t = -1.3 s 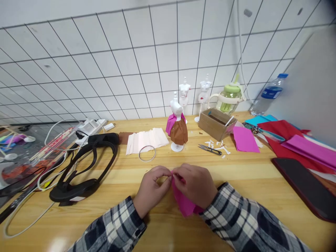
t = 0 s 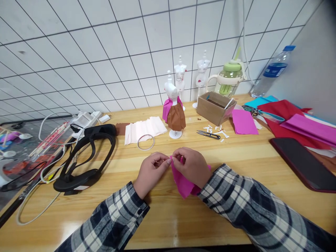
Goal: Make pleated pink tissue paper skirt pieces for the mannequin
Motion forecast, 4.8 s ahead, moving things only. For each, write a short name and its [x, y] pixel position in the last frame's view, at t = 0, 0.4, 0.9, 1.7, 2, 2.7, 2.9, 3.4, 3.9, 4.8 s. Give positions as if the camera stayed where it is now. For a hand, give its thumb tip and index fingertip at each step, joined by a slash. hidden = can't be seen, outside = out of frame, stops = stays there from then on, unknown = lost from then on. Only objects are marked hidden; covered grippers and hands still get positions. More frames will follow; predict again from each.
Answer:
pink tissue paper sheet: [185, 183] [183, 183] [181, 181] [181, 180] [182, 181] [178, 181] [177, 182] [181, 180] [184, 182] [178, 181]
right hand: [174, 159]/[173, 159] [173, 159]/[172, 159] [172, 160]/[169, 158] [173, 161]/[169, 160] [174, 160]/[172, 160] [171, 162]/[167, 161] [171, 163]/[167, 162] [173, 159]/[170, 159] [173, 156]/[171, 158] [172, 162]/[167, 160]

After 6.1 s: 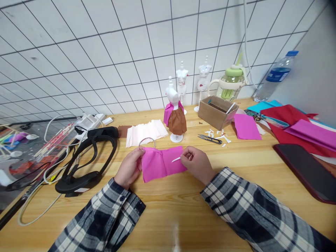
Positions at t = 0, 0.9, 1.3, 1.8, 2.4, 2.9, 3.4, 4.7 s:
pink tissue paper sheet: [163, 163] [166, 163] [164, 171] [178, 183] [181, 177] [179, 192] [181, 186] [185, 177]
white tape backing strip: [176, 160] [229, 108] hidden hidden hidden hidden hidden hidden
left hand: [147, 152]/[145, 152] [148, 154]/[149, 154] [148, 158]/[149, 159] [159, 160]/[158, 160] [150, 161]/[156, 152] [168, 177]/[174, 180] [165, 174]/[165, 175] [184, 195]/[180, 162]
right hand: [182, 158]/[183, 160] [233, 111]/[235, 104] [169, 155]/[163, 148] [178, 165]/[182, 170] [183, 159]/[183, 165] [175, 176]/[175, 180] [179, 168]/[177, 172] [187, 160]/[184, 154]

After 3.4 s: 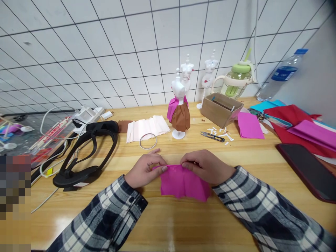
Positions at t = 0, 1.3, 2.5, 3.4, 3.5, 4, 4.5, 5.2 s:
pink tissue paper sheet: [184, 183] [187, 174] [188, 174] [179, 177] [182, 178] [180, 168] [176, 169] [177, 176]
left hand: [168, 171]/[168, 172] [186, 192]/[182, 159] [178, 182]/[178, 160] [171, 163]/[171, 163] [171, 162]/[170, 166] [169, 159]/[168, 162] [165, 157]/[165, 158] [176, 150]/[172, 151]
right hand: [183, 165]/[180, 169] [189, 157]/[186, 151] [190, 158]/[187, 152] [192, 157]/[183, 151] [194, 155]/[185, 148] [197, 146]/[192, 140] [190, 160]/[185, 160] [212, 139]/[212, 135]

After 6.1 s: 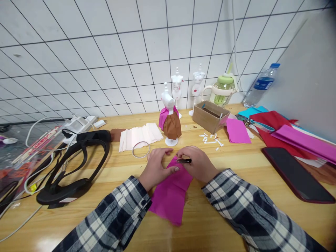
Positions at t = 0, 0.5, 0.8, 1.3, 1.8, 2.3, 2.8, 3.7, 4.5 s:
black thread snips: [184, 161] [179, 153] [179, 156] [179, 158] [176, 159] [176, 158] [176, 156] [174, 159] [174, 159]
left hand: [179, 166]/[173, 152] [174, 160]/[174, 159] [173, 159]/[170, 158] [173, 158]/[171, 158] [173, 158]/[170, 159] [173, 158]/[170, 158] [172, 158]/[171, 154] [174, 160]/[172, 159] [174, 159]/[172, 158]

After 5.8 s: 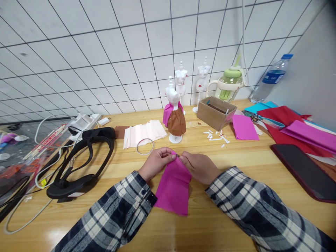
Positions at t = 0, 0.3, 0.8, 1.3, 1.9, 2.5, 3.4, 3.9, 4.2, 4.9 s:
pink tissue paper sheet: [174, 186] [174, 186] [174, 186] [175, 189] [174, 187] [174, 188] [175, 189] [175, 189] [175, 187] [167, 176]
black thread snips: [179, 155] [180, 155] [179, 157] [178, 158] [179, 156] [179, 155] [180, 156] [179, 156] [182, 153] [195, 144]
left hand: [179, 157]/[176, 157] [178, 155]/[175, 154] [179, 158]/[175, 157] [179, 160]/[176, 159] [178, 156]/[177, 157] [179, 156]/[178, 157] [180, 158]/[179, 160] [180, 158]/[179, 159] [179, 156]/[178, 158] [165, 149]/[163, 149]
right hand: [180, 158]/[184, 163] [182, 157]/[186, 162] [180, 158]/[185, 164] [178, 159]/[184, 163] [179, 158]/[184, 162] [179, 158]/[184, 162] [179, 158]/[184, 163] [179, 158]/[183, 163] [183, 155]/[187, 159] [190, 145]/[187, 150]

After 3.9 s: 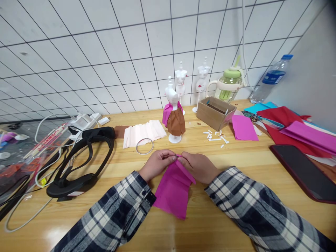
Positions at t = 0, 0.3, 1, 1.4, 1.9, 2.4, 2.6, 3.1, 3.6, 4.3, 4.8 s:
pink tissue paper sheet: [174, 188] [174, 187] [166, 176] [165, 170] [166, 171] [179, 182] [180, 185] [179, 188] [182, 191] [181, 189] [176, 187]
black thread snips: [178, 156] [182, 152] [194, 144] [195, 143] [199, 144] [207, 143] stops
left hand: [179, 158]/[178, 159] [179, 156]/[177, 158] [164, 149]/[163, 149] [157, 143]/[156, 140] [163, 169]/[167, 159] [170, 162]/[172, 156] [168, 156]/[169, 153] [172, 158]/[172, 158] [170, 160]/[173, 161] [169, 160]/[174, 162] [165, 164]/[171, 160]
right hand: [179, 158]/[183, 162] [182, 155]/[186, 159] [189, 145]/[186, 150] [195, 148]/[194, 142] [201, 146]/[200, 141] [183, 176]/[180, 176] [185, 158]/[183, 157] [184, 158]/[180, 153] [185, 158]/[183, 159] [185, 158]/[183, 159] [191, 160]/[182, 160]

